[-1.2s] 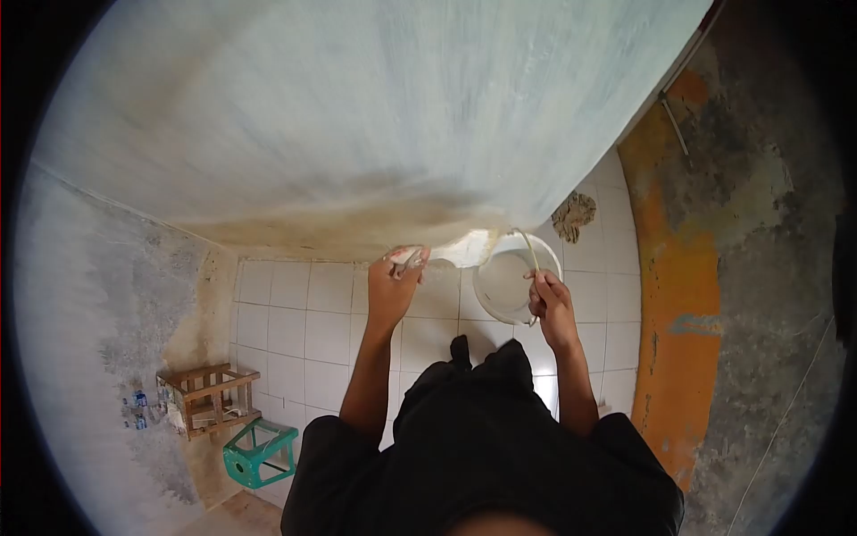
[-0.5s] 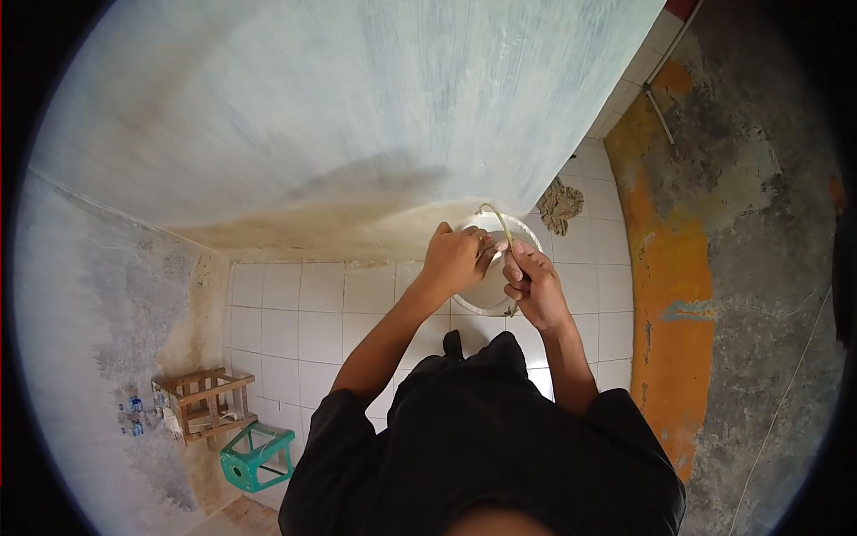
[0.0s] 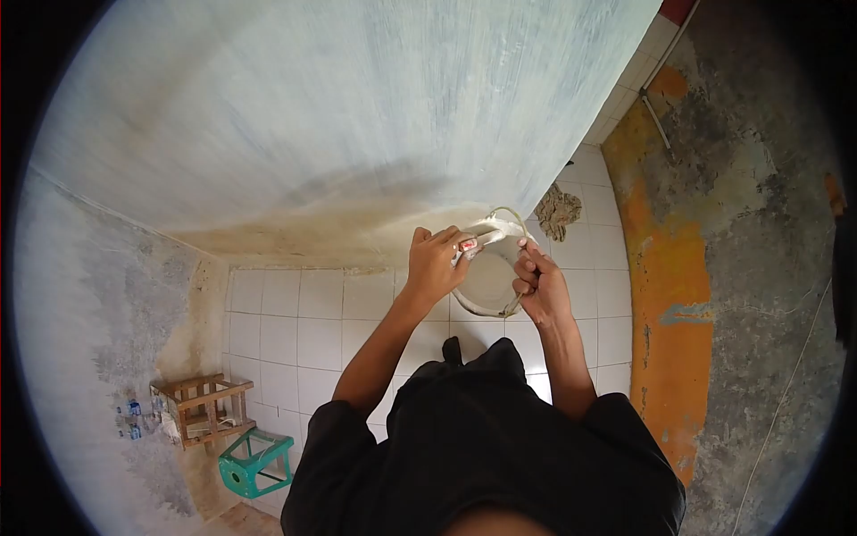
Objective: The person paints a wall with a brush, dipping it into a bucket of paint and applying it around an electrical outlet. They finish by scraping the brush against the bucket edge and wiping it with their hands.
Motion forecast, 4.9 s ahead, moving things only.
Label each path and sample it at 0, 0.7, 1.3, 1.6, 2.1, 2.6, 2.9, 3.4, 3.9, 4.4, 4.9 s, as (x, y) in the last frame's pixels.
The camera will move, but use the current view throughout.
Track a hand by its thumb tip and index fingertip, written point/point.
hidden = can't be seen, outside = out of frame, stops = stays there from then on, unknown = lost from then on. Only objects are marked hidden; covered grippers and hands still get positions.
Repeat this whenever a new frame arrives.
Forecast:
white paintbrush: (486, 239) (410, 242) (392, 147) (389, 170) (395, 141) (413, 175) (416, 220) (422, 176) (419, 39) (414, 72) (416, 225)
paint bucket with wire handle: (491, 269) (486, 262) (512, 279) (522, 276) (515, 279) (530, 290) (527, 292) (523, 296) (530, 306) stops
left hand: (467, 253)/(472, 242) (384, 258)/(389, 257) (361, 168)/(364, 164) (363, 193)/(368, 192) (387, 185)/(393, 181) (413, 208)/(415, 208) (415, 242)/(418, 244) (422, 185)/(425, 195) (408, 80)/(420, 93) (410, 119)/(418, 127) (412, 241)/(418, 245)
right hand: (533, 242)/(521, 243) (508, 238)/(494, 242) (534, 259)/(521, 260) (546, 257)/(534, 257) (545, 259)/(534, 260) (555, 271)/(545, 270) (556, 272)/(544, 272) (549, 275)/(539, 274) (558, 284)/(548, 283) stops

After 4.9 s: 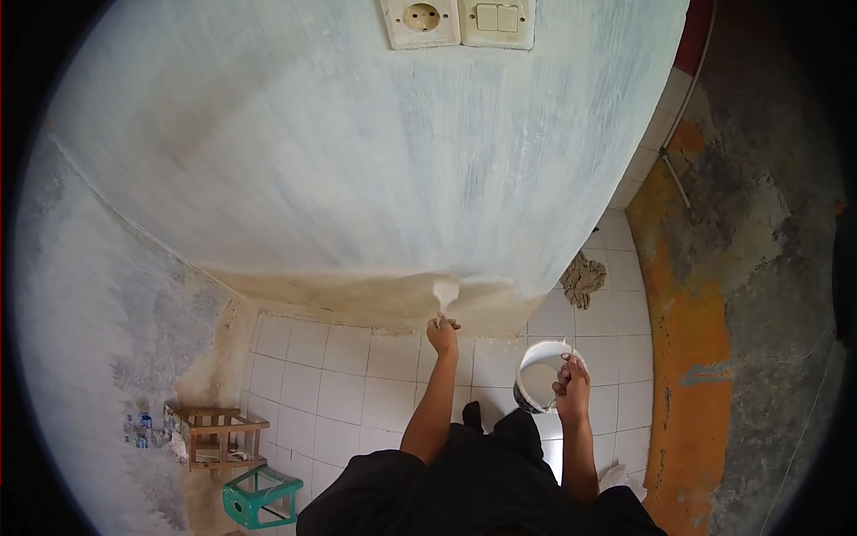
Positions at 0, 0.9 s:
white paintbrush: (445, 297) (389, 130)
left hand: (440, 313)/(446, 316) (372, 183)/(391, 185)

